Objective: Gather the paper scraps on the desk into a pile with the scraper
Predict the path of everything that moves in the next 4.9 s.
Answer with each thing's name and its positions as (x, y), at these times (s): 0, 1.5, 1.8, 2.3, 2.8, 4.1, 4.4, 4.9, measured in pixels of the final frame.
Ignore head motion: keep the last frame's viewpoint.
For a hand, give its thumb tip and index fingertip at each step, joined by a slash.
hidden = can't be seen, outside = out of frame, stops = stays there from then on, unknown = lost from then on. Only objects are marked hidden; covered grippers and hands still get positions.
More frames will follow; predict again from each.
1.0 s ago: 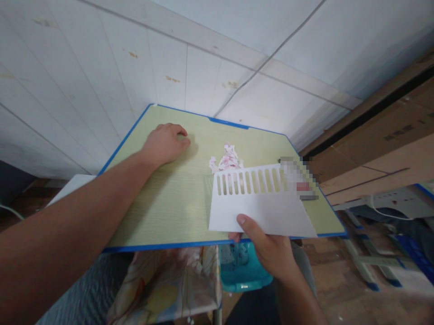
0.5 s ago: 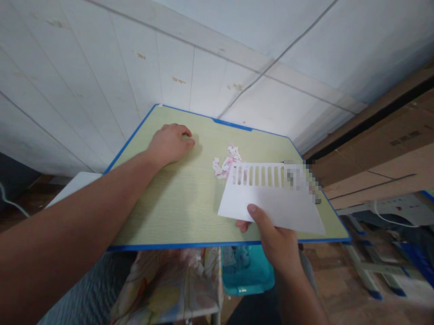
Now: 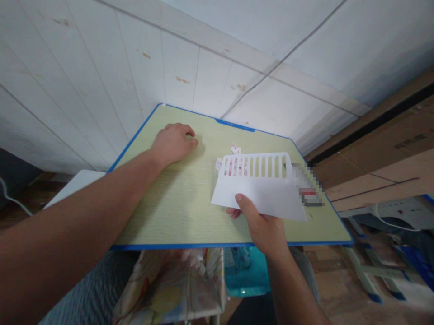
white slotted plastic scraper: (258, 184) (288, 153) (256, 135) (247, 139) (243, 133) (219, 188) (223, 194) (251, 133)
pile of pink and white paper scraps: (231, 164) (231, 164) (233, 168) (230, 170) (229, 170) (238, 151) (238, 151) (233, 169)
left hand: (194, 140)/(194, 138) (192, 137)/(190, 140) (190, 130)/(191, 128) stops
right hand: (236, 196)/(236, 218) (262, 167)/(260, 184) (241, 150)/(244, 167) (233, 151)/(231, 165) (230, 148)/(230, 160) (226, 211)/(230, 215) (237, 214)/(243, 217) (235, 148)/(237, 164)

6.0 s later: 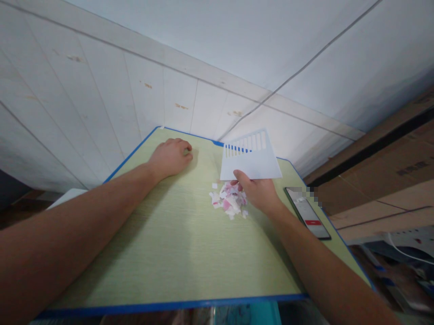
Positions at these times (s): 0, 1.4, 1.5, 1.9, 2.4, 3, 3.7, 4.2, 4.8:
white slotted plastic scraper: (249, 158) (212, 193) (215, 190) (197, 214) (215, 189) (243, 164) (232, 173) (227, 172) (230, 175)
pile of pink and white paper scraps: (229, 198) hidden hidden (231, 177) (229, 189) (227, 200) (238, 209) stops
right hand: (234, 172)/(235, 181) (205, 229)/(210, 233) (205, 226)/(210, 230) (196, 255)/(206, 262) (205, 221)/(211, 227) (225, 178)/(231, 195) (214, 194)/(224, 208) (215, 196)/(220, 208) (222, 198)/(228, 209)

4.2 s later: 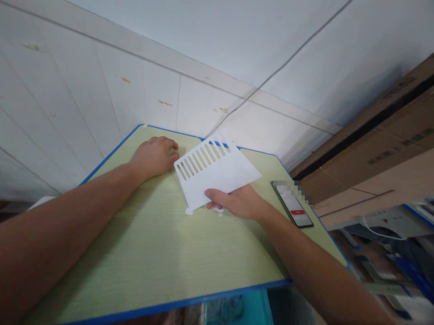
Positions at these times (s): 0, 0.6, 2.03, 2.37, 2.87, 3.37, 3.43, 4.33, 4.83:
white slotted plastic scraper: (214, 170) (216, 173) (266, 212) (269, 205) (271, 205) (266, 206) (263, 207) (278, 189) (273, 187)
left hand: (178, 154)/(177, 151) (177, 154)/(176, 150) (150, 185)/(148, 168) (146, 195)/(142, 174) (145, 199)/(142, 176) (145, 202)/(143, 179) stops
right hand: (203, 195)/(208, 206) (209, 196)/(216, 207) (245, 227)/(250, 231) (252, 208)/(251, 201) (253, 205)/(253, 198) (252, 206)/(252, 199) (253, 207)/(253, 200) (255, 189)/(256, 187) (250, 189)/(254, 184)

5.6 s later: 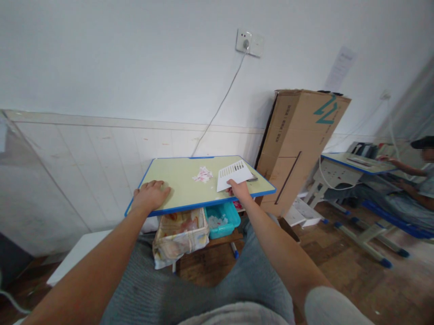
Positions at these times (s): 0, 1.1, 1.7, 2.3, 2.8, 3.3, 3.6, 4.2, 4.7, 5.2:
white slotted plastic scraper: (234, 175) (230, 176) (235, 176) (236, 175) (229, 177) (218, 184) (214, 188) (198, 165) (214, 160) (215, 162)
right hand: (222, 179)/(224, 178) (221, 182)/(224, 190) (226, 184)/(233, 193) (226, 184)/(230, 193) (219, 186)/(222, 196) (206, 193)/(210, 204) (203, 197)/(209, 207) (196, 174)/(197, 175) (211, 167)/(213, 169) (215, 167)/(216, 167)

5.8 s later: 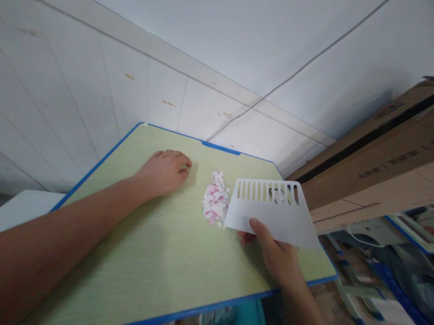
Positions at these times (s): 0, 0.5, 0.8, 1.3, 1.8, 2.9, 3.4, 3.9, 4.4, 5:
white slotted plastic scraper: (271, 209) (270, 219) (269, 216) (272, 243) (271, 244) (279, 220) (284, 226) (278, 228) (275, 234) (269, 219)
right hand: (249, 217)/(246, 238) (247, 231)/(245, 257) (244, 227)/(241, 249) (245, 258)/(247, 282) (246, 260)/(252, 288) (252, 226)/(249, 249) (260, 237)/(266, 272) (255, 234)/(258, 267) (252, 243)/(251, 269) (247, 230)/(248, 256)

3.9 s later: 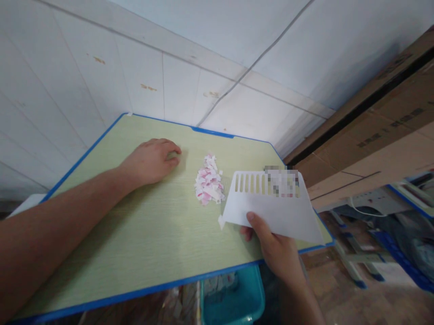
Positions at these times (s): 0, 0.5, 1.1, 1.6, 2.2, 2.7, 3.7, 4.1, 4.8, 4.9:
white slotted plastic scraper: (270, 203) (266, 209) (261, 195) (269, 199) (275, 196) (264, 206) (274, 196) stops
right hand: (247, 211)/(252, 240) (244, 219)/(245, 243) (238, 207)/(241, 232) (244, 208)/(245, 233) (253, 204)/(255, 227) (248, 217)/(257, 242) (250, 202)/(251, 221) (247, 199)/(248, 217) stops

